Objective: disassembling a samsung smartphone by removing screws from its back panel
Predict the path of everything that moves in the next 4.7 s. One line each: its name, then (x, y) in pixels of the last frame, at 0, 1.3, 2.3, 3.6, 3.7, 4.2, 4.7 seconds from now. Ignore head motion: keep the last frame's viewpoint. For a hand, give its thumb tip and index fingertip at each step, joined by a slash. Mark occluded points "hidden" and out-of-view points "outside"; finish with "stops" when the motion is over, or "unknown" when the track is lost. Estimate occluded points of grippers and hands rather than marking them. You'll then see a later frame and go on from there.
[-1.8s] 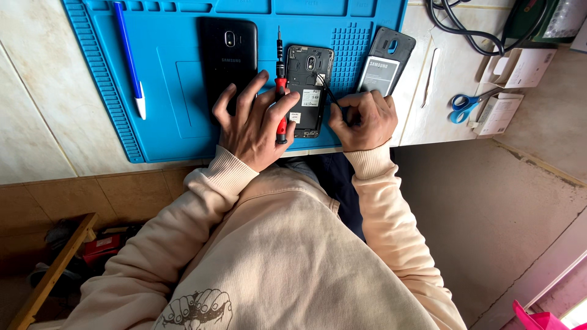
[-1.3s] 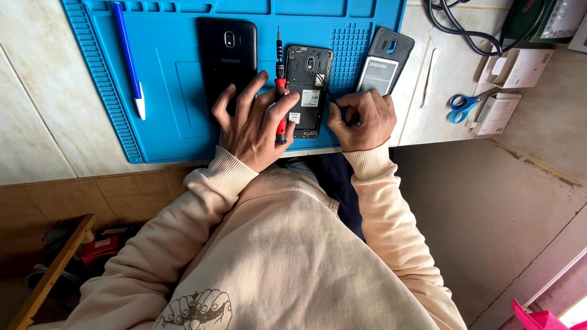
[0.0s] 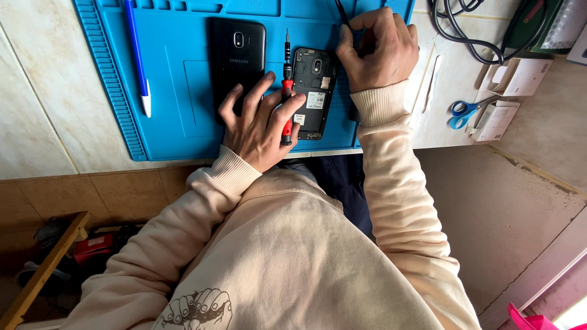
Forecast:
black curved tweezers: (344, 17) (339, 34) stops
red and black precision screwdriver: (287, 90) (288, 92) (294, 104) (403, 102) (399, 108) (405, 114) (389, 110)
left hand: (290, 117)/(301, 98) (289, 116)/(301, 98) (295, 135)/(310, 110) (310, 136)/(299, 130) (312, 137)/(295, 131) (315, 136)/(292, 132) (314, 136)/(291, 136)
right hand: (342, 30)/(357, 31) (350, 72)/(360, 57) (280, 157)/(293, 147) (410, 136)/(428, 143) (409, 140)/(429, 145) (425, 140)/(453, 159) (415, 135)/(431, 152)

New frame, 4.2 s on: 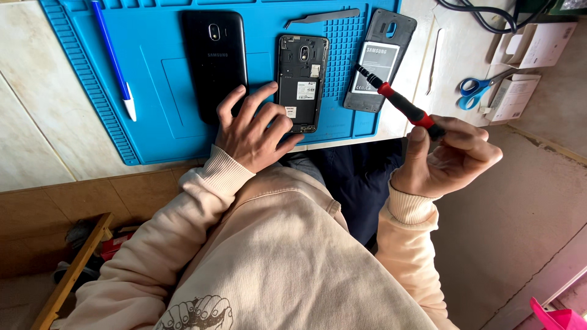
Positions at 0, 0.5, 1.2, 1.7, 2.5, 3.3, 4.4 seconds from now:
red and black precision screwdriver: (397, 100) (381, 96) (376, 100) (375, 82) (339, 104) (357, 23) (312, 43)
right hand: (420, 127)/(454, 146) (409, 122)/(429, 139) (410, 119)/(424, 135) (409, 107)/(425, 124) (367, 124)/(391, 141) (408, 18)/(437, 11) (331, 41)/(349, 38)

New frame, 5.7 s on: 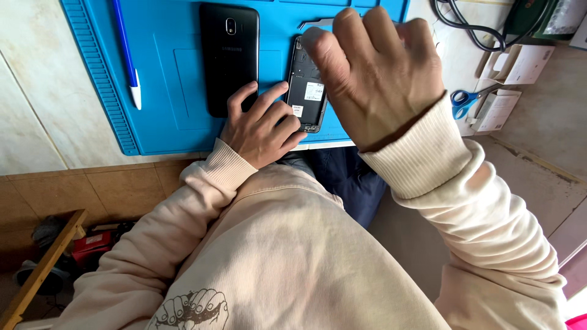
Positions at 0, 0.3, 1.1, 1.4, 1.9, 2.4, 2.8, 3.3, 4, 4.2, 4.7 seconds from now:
red and black precision screwdriver: (306, 41) (319, 45) (319, 45) (323, 49) (336, 46) (338, 45) (340, 45) (337, 46) (343, 46) (343, 48) (383, 32)
right hand: (321, 57)/(324, 34) (353, 45)/(332, 19) (321, 38)/(331, 21) (337, 37)/(337, 30) (306, 52)/(351, 21) (350, 58)/(345, 15) (339, 67)/outside (332, 36)/(369, 15) (349, 51)/(361, 13) (332, 45)/(358, 22) (403, 41)/(414, 41)

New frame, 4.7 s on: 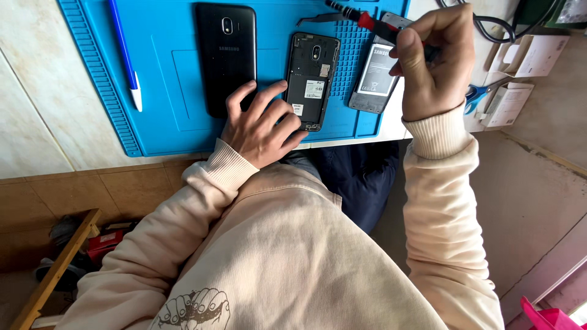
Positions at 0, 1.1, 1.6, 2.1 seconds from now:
red and black precision screwdriver: (380, 28) hidden (345, 6) (343, 11)

